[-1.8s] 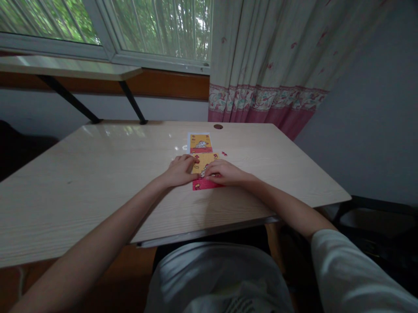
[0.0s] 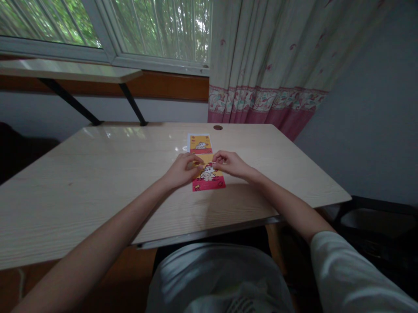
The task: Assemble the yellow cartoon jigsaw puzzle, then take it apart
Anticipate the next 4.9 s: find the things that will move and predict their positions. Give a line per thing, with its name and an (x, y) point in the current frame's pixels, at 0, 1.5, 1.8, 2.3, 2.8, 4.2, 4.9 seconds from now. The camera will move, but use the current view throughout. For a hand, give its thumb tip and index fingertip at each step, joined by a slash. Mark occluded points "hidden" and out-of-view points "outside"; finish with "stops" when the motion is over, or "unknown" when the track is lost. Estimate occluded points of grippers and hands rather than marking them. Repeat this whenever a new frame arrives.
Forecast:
small red jigsaw piece: (212, 163) (207, 164) (212, 169) (214, 177) hidden hidden hidden
left hand: (202, 166)/(203, 165) (203, 164)/(202, 167) (198, 164)/(200, 162) (202, 174)/(201, 163) (205, 177)/(201, 163) stops
right hand: (213, 166)/(213, 163) (212, 164)/(211, 164) (215, 169)/(216, 169) (216, 177)/(215, 179) (214, 178)/(213, 178) (212, 164)/(209, 157) (210, 180)/(206, 164)

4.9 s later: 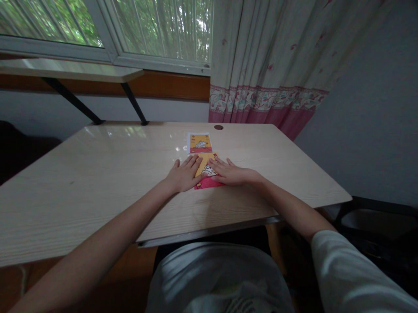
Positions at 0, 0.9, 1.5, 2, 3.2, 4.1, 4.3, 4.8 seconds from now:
yellow and red cartoon jigsaw puzzle: (208, 170) (209, 170) (217, 169) hidden (273, 160) stops
white-bordered cartoon reference picture: (200, 143) (200, 143) (200, 143) (200, 143) (198, 142) (257, 137) stops
left hand: (207, 173)/(202, 158) (197, 185)/(195, 157) (203, 186)/(199, 159) (203, 186)/(198, 160) (203, 184)/(199, 160) (204, 184)/(199, 160) (206, 176)/(201, 161) (206, 153)/(199, 146)
right hand: (211, 180)/(206, 163) (227, 187)/(219, 156) (212, 175)/(209, 163) unknown

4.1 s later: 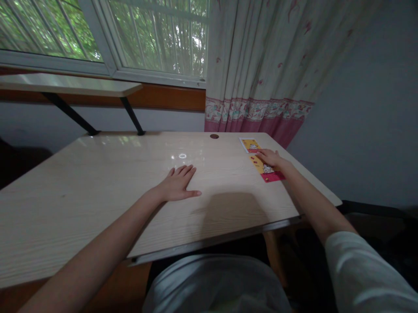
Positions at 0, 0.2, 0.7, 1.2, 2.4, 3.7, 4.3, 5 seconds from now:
left hand: (200, 194)/(196, 169) (202, 185)/(197, 170) (202, 162)/(195, 155) (202, 163)/(195, 155) unknown
right hand: (256, 152)/(254, 150) (246, 150)/(245, 149) (207, 163)/(210, 155) unknown

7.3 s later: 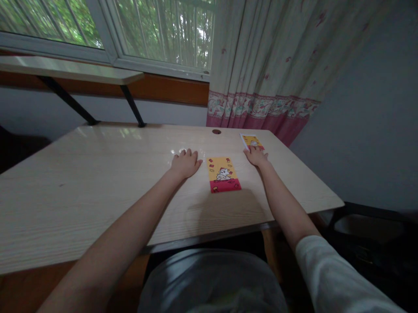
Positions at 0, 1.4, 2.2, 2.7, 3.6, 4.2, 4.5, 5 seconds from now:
white-bordered cartoon reference picture: (252, 143) (110, 148) (132, 143) (140, 141) (122, 144) stops
left hand: (201, 160)/(197, 154) (134, 148)/(122, 150) (142, 146)/(133, 143) (152, 148)/(145, 147) (135, 148)/(122, 149) (136, 149)/(123, 148) (137, 148)/(123, 146) (152, 141)/(144, 136)
right hand: (246, 148)/(251, 145) (209, 164)/(211, 157) (210, 164)/(212, 157) unknown

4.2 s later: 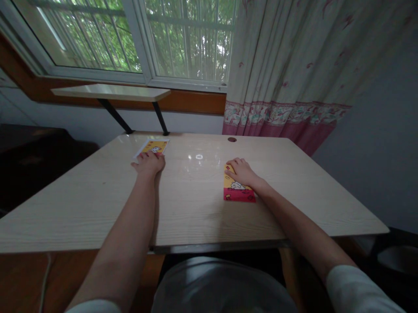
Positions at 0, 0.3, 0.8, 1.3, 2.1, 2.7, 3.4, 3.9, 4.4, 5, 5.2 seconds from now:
yellow and red cartoon jigsaw puzzle: (238, 183) (238, 183) (236, 184) (234, 185) (218, 184) (215, 184) stops
left hand: (161, 154)/(151, 153) (162, 154)/(151, 152) (174, 148)/(168, 143) (215, 167)/(212, 166) (208, 176)/(217, 172) (218, 177)/(221, 172) (219, 179)/(221, 170) (219, 178)/(220, 169) (219, 178)/(220, 171) (219, 178)/(221, 170) (219, 178)/(220, 165)
right hand: (226, 171)/(227, 164) (226, 171)/(228, 165) (227, 167)/(231, 166) (228, 166)/(231, 165) (234, 165)/(233, 167) (230, 168)/(227, 165) (226, 170)/(227, 171) (226, 168)/(226, 171) (224, 170)/(227, 171) (225, 170)/(227, 171) (224, 166)/(225, 168)

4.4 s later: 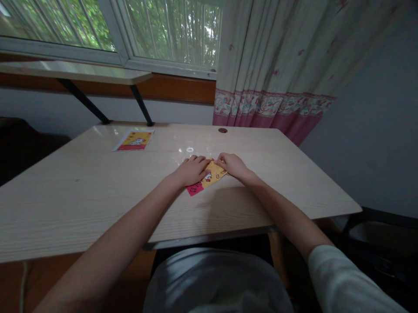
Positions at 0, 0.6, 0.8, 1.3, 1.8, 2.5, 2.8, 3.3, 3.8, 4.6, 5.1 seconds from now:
small section of yellow jigsaw pieces: hidden hidden hidden hidden hidden hidden (221, 164) (222, 162) (224, 156) (210, 158) (207, 157)
left hand: (210, 170)/(211, 162) (209, 170)/(211, 162) (209, 170)/(210, 157) (208, 169)/(208, 154) (209, 169)/(210, 156) (208, 169)/(209, 160) (207, 168)/(210, 160) (205, 167)/(208, 161) (202, 165)/(206, 161) (214, 160)/(211, 155) (208, 158)/(209, 156)
right hand: (214, 161)/(218, 163) (216, 161)/(217, 163) (215, 158)/(216, 159) (214, 158)/(214, 157) (213, 161)/(211, 157) (216, 159)/(215, 158) (217, 158)/(216, 157) (219, 155)/(219, 154) (220, 155)/(219, 152) (213, 159)/(207, 158) (218, 159)/(216, 161)

